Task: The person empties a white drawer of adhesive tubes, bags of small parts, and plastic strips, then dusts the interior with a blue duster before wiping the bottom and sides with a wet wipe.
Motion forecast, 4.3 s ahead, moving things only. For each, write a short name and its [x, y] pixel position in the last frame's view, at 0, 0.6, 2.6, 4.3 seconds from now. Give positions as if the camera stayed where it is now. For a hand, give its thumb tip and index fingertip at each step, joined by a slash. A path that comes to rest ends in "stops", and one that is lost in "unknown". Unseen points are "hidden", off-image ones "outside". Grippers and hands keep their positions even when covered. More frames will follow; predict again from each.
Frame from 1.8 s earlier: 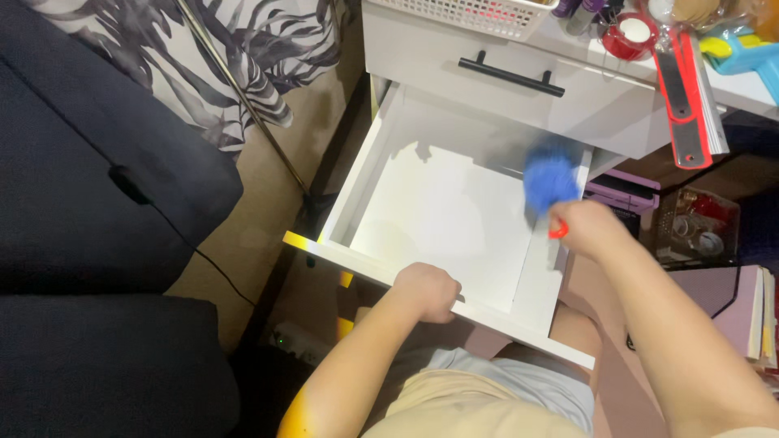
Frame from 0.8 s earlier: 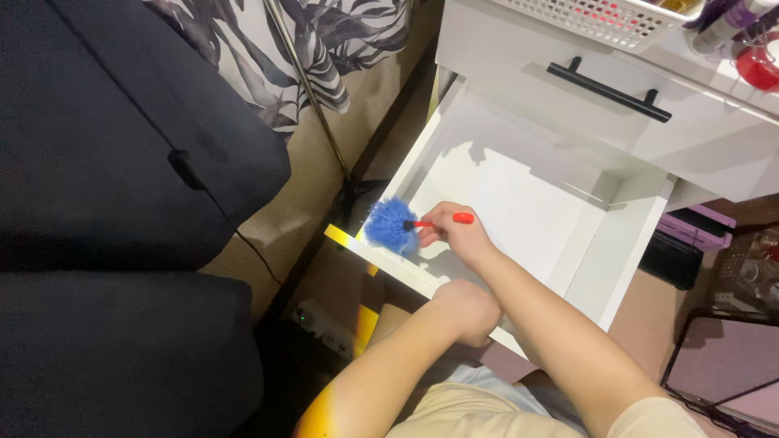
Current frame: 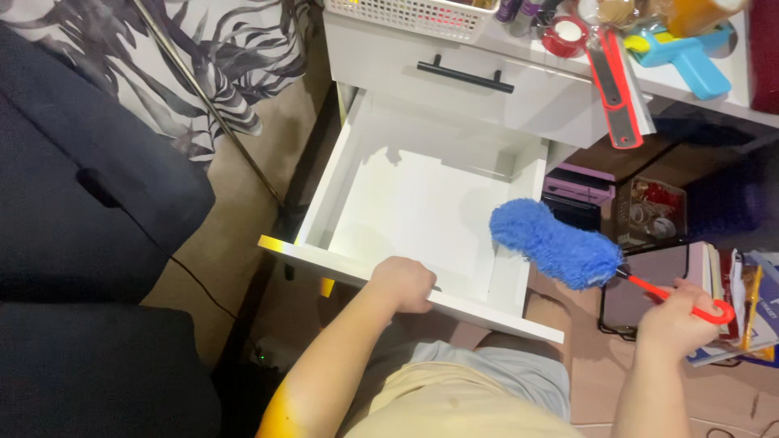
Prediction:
blue duster with red handle: [575, 253] [566, 256] [567, 325] outside
white drawer with black handle: [420, 209] [424, 215] [459, 152] hidden
white drawer with black handle: [463, 83] [463, 83] [463, 83] [478, 156]
left hand: [430, 309]/[423, 298] [431, 312]/[425, 299] [488, 153]/[519, 120] [470, 270]/[460, 252]
right hand: [683, 297]/[679, 289] [623, 274]/[612, 273] [652, 307]/[628, 328] [581, 347]/[589, 352]

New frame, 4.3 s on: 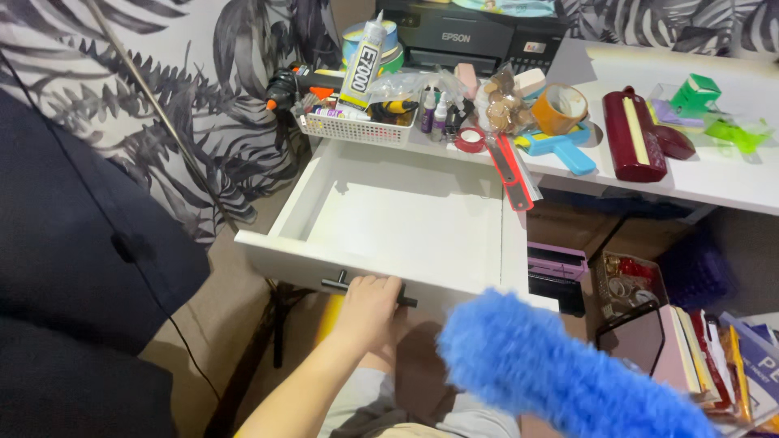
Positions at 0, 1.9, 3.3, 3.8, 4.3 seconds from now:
blue duster with red handle: [572, 377] [648, 69] [596, 94] stops
left hand: [404, 318]/[392, 302] [477, 321]/[490, 331] unknown
right hand: [468, 360]/[477, 366] [637, 146]/[632, 135] [520, 39]/[522, 21] [469, 170]/[465, 166] [488, 368]/[484, 362]

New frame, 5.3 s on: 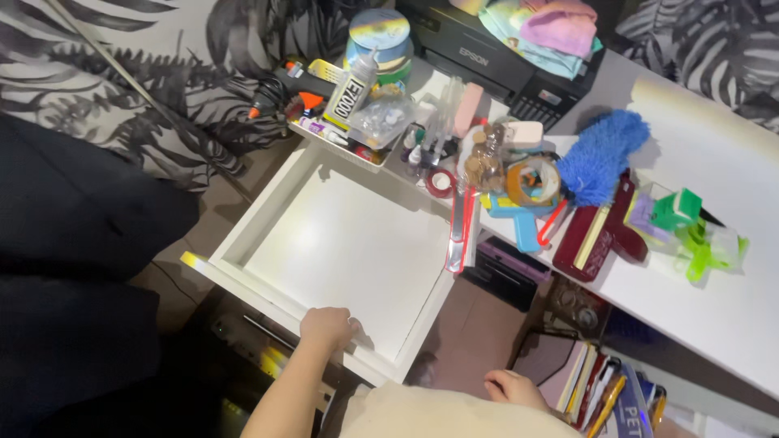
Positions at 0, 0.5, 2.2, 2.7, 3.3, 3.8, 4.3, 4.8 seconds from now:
teal wet wipes pack: [526, 40] [526, 40] [414, 272] [357, 284] [363, 280] [373, 262] [385, 256] [381, 274]
pink cloth: [560, 22] [560, 22] [382, 287] hidden hidden hidden hidden hidden
left hand: [351, 326]/[343, 339] [352, 313]/[346, 319] [411, 307]/[410, 302] [386, 318]/[361, 314] [391, 316]/[365, 312] [410, 290]/[374, 286] [417, 288]/[392, 275] [389, 312]/[375, 300]
right hand: [486, 386]/[483, 383] [458, 230]/[454, 225] [447, 248]/[420, 263] unknown

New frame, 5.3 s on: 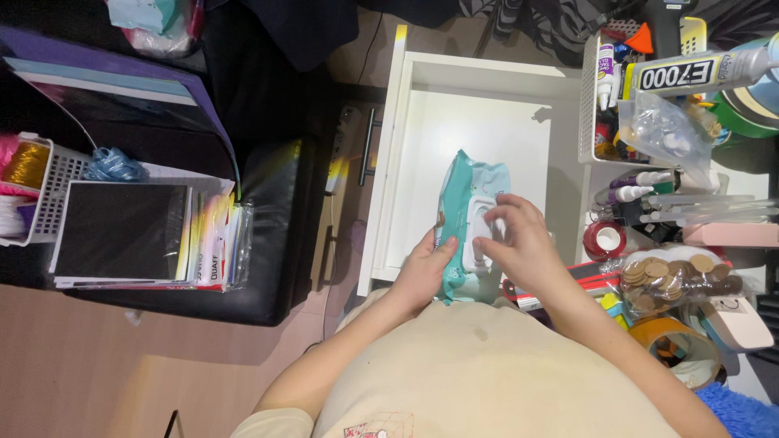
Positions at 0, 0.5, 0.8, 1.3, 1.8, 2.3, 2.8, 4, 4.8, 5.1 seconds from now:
teal wet wipes pack: [472, 225] [457, 211] [466, 217] [472, 217] [399, 214] [466, 220] [760, 261] hidden hidden hidden
white wet wipe: hidden hidden hidden [477, 238] [505, 201] [483, 200] [463, 199] [463, 199] [456, 196] [485, 183]
red packs of plastic strips: [590, 279] [590, 279] [590, 279] [590, 279] [590, 279] [590, 279] [590, 279] [589, 307] [589, 282] [589, 282]
left hand: [456, 243]/[460, 224] [442, 229]/[443, 209] [452, 241]/[449, 216] [456, 247]/[450, 218] [389, 231]/[381, 216] [443, 237]/[439, 215] [508, 272]/[511, 256] [528, 337]/[556, 339] [387, 222]/[381, 184] [400, 235]/[411, 203]
right hand: [478, 251]/[489, 227] [468, 265]/[478, 266] [478, 243]/[477, 237] [487, 253]/[481, 252] [584, 237]/[581, 241] [514, 252]/[525, 226] outside outside [458, 194]/[464, 185] [459, 215]/[476, 185]

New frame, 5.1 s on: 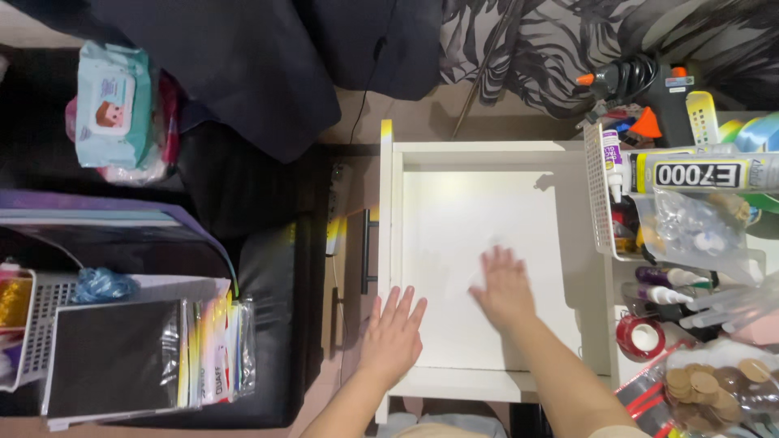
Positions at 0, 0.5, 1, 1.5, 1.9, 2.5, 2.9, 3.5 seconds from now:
white wet wipe: [497, 258] [435, 253] [465, 203] [533, 304] [578, 323] [563, 298] [490, 317] hidden
left hand: [417, 342]/[424, 306] [415, 336]/[424, 299] [420, 337]/[427, 305] [420, 339]/[425, 313] [419, 338]/[425, 321] stops
right hand: [474, 295]/[487, 261] [413, 295]/[420, 261] [436, 237]/[454, 209] [512, 283]/[549, 293] [565, 302]/[589, 325] [536, 278]/[572, 290] [471, 290]/[509, 312] [548, 219]/[582, 232]

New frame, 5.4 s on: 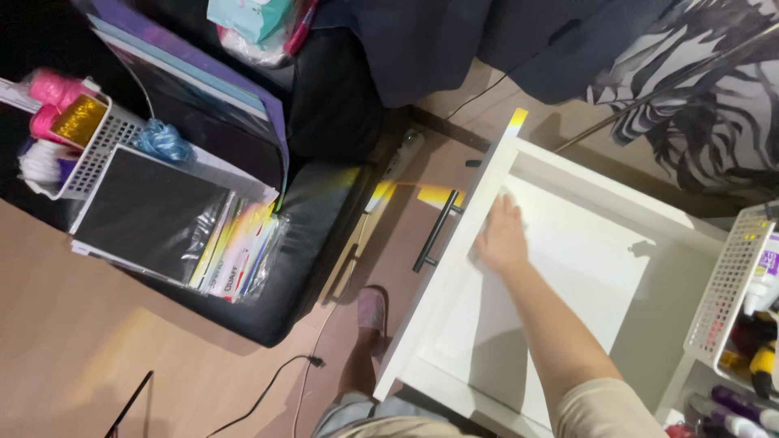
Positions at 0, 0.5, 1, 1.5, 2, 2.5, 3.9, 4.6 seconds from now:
white wet wipe: [504, 204] [475, 351] [453, 320] [458, 346] [453, 351] [455, 338] [444, 338] [473, 364]
right hand: [481, 240]/[495, 205] [490, 375]/[477, 360] [444, 326]/[446, 324] [446, 353]/[459, 357] [444, 356]/[455, 364] [449, 344]/[461, 356] [434, 343]/[448, 353] [461, 364]/[479, 373]

